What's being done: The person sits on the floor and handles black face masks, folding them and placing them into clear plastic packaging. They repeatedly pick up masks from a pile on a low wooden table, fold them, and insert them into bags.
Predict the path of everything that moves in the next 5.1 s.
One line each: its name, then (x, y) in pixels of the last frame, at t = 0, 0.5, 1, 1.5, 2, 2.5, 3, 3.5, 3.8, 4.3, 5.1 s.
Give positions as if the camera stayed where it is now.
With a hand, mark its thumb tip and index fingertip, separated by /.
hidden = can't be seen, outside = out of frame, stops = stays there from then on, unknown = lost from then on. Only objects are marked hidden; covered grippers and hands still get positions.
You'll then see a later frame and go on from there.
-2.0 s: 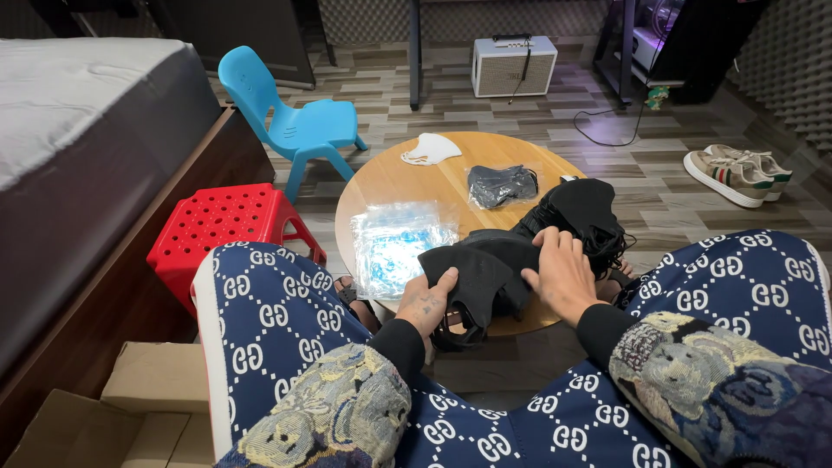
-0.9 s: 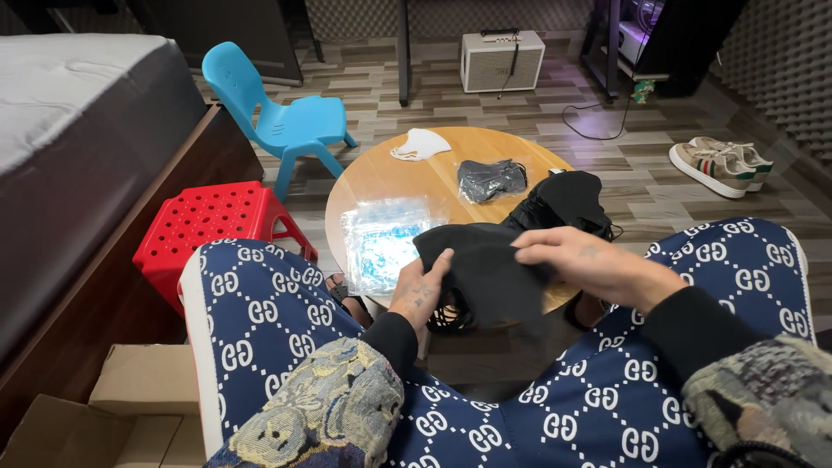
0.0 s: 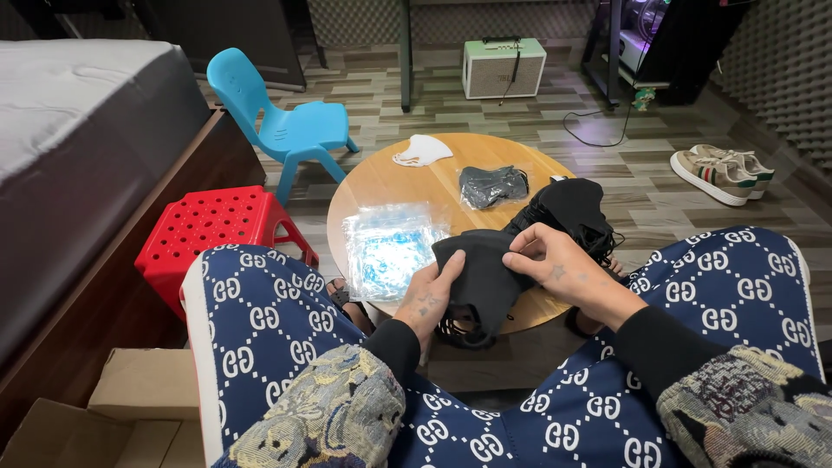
stack of black face masks: (473, 286) (481, 278) (479, 282) (476, 283) (460, 284) (460, 282) (459, 273) (469, 290) (481, 291) (482, 287) (482, 284)
black face mask: hidden hidden hidden hidden (496, 249) (500, 254) (546, 261) (482, 278) (488, 279) (486, 278) hidden
left hand: (474, 236)/(469, 256) (442, 226)/(455, 229) (439, 235)/(458, 232) (475, 267)/(470, 282) (449, 266)/(440, 278) (442, 267)/(434, 279) (451, 252)/(443, 265) (480, 262)/(473, 267) (469, 231)/(472, 261) (474, 242)/(468, 255) (438, 232)/(454, 235)
right hand: (505, 262)/(513, 251) (507, 246)/(498, 255) (502, 252)/(485, 264) (495, 247)/(491, 263) (513, 278)/(521, 245) (522, 260)/(528, 249) (571, 229)/(569, 233) (509, 258)/(512, 255) (513, 259)/(516, 258) (503, 249)/(500, 266) (503, 250)/(491, 270)

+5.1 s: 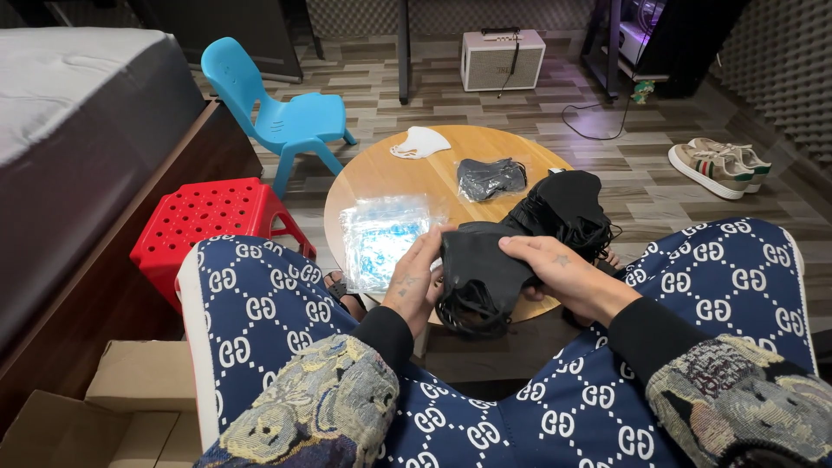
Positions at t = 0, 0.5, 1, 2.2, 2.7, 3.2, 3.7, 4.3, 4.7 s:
stack of black face masks: (481, 276) (467, 272) (459, 273) (450, 266) (463, 280) (477, 279) stops
black face mask: hidden hidden (498, 247) (511, 272) (476, 271) (482, 267) (483, 268) hidden hidden
left hand: (437, 224)/(453, 227) (460, 257)/(451, 268) (444, 259)/(438, 270) (451, 249)/(444, 261) (466, 254)/(460, 262) (461, 226)/(468, 254) (470, 236)/(469, 254) (433, 224)/(448, 219) (476, 249)/(477, 261)
right hand: (502, 242)/(490, 262) (503, 234)/(502, 244) (516, 273)/(525, 237) (538, 245)/(519, 251) (501, 252)/(505, 246) (504, 251)/(510, 243) (493, 240)/(493, 255) (491, 241)/(481, 260) (486, 240)/(484, 251)

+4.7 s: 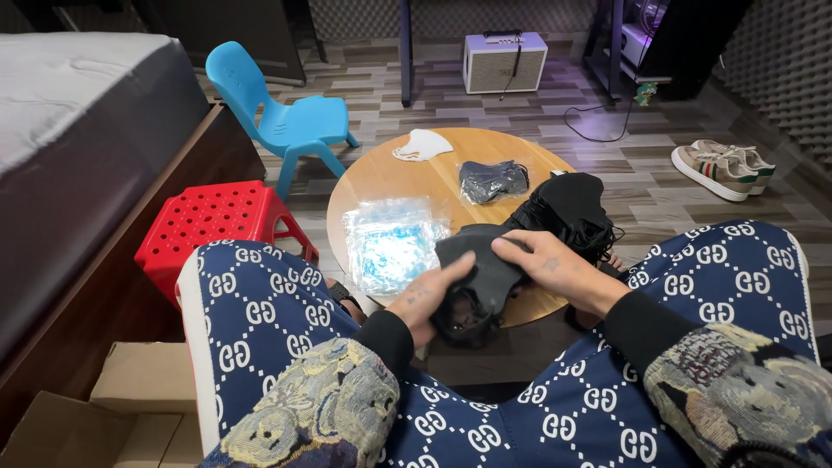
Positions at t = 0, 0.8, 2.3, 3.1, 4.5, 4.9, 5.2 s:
stack of black face masks: (477, 278) (462, 276) (467, 277) (476, 276) (487, 274) (489, 275) (491, 268)
black face mask: hidden (500, 247) (480, 268) (483, 265) (488, 262) hidden hidden
left hand: (479, 250)/(480, 262) (454, 263)/(434, 263) (477, 252)/(459, 238) (473, 235)/(466, 237) (440, 222)/(460, 218) (470, 252)/(460, 251) (445, 232)/(435, 251)
right hand: (489, 241)/(486, 252) (516, 274)/(528, 238) (499, 251)/(500, 242) (505, 250)/(513, 245) (502, 241)/(489, 258) (497, 233)/(502, 245) (491, 254)/(498, 250)

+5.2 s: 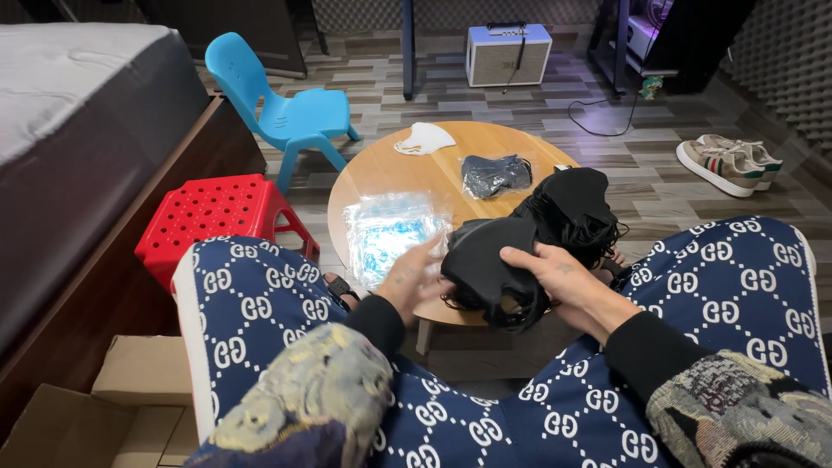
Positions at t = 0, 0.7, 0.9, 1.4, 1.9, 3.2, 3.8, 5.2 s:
stack of black face masks: (494, 265) (503, 271) (503, 272) (504, 256) (504, 267) (525, 212) (497, 221) (497, 257)
clear plastic bag: (394, 238) (394, 238) (399, 245) (419, 218) (439, 232) (475, 262) (473, 249) (507, 255)
left hand: (448, 228)/(438, 246) (375, 273)/(364, 270) (372, 281)/(378, 261) (426, 219)/(409, 207) (438, 209)/(434, 215) (483, 227)/(474, 219) (484, 217)/(476, 212) (497, 242)/(480, 239)
right hand: (494, 251)/(501, 247) (504, 257)/(510, 251) (504, 257)/(509, 251) (510, 240)/(513, 248) (512, 255)/(511, 250) (520, 211)/(506, 193) (507, 233)/(503, 227) (505, 248)/(498, 250)

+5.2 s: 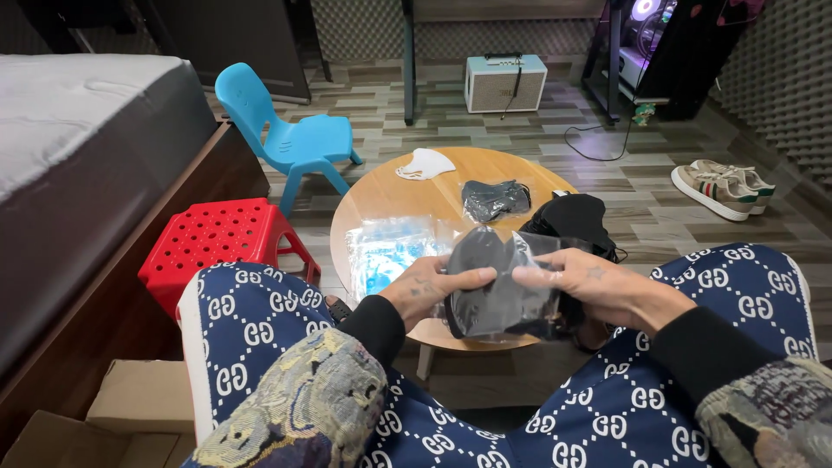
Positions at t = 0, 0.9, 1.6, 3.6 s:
stack of black face masks: (497, 286) (444, 252) (459, 232) hidden
clear plastic bag: (507, 286) (453, 255) (463, 231) hidden
left hand: (497, 273)/(480, 268) (441, 227)/(418, 234) (449, 218)/(430, 223) (393, 234)/(400, 229)
right hand: (505, 278)/(498, 278) (540, 231)/(536, 237) (515, 264)/(515, 269) outside

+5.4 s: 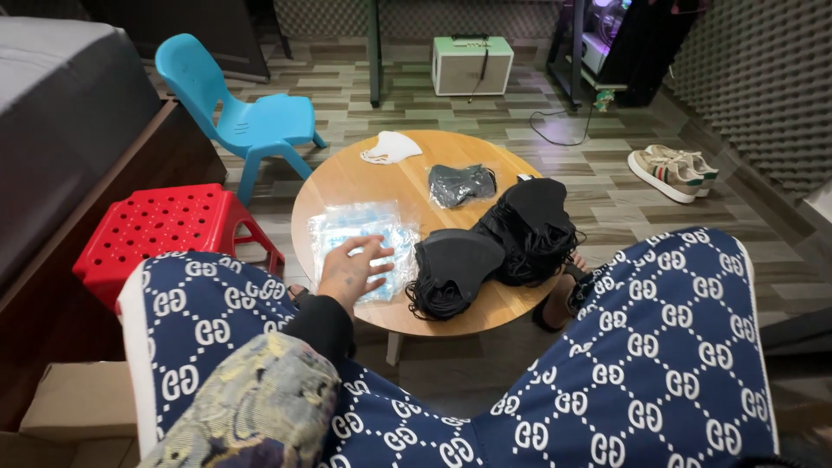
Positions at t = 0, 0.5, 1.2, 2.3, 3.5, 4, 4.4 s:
black face mask: (460, 259) (460, 259) (460, 259) (411, 275) (405, 279) (400, 258) (415, 272)
black face mask: hidden hidden hidden (461, 257) (461, 254) (449, 285) (437, 273)
left hand: (379, 243)/(383, 240) (391, 260)/(395, 259) (398, 268)/(403, 267) (409, 259)/(395, 275) (405, 261)/(392, 269) (415, 247)/(407, 257) (407, 235)/(420, 258)
right hand: (761, 147)/(756, 140) (481, 238)/(483, 222) (479, 263)/(480, 228) (476, 257)/(478, 237) (483, 234)/(482, 225) (469, 264)/(465, 263) (449, 252)/(453, 247)

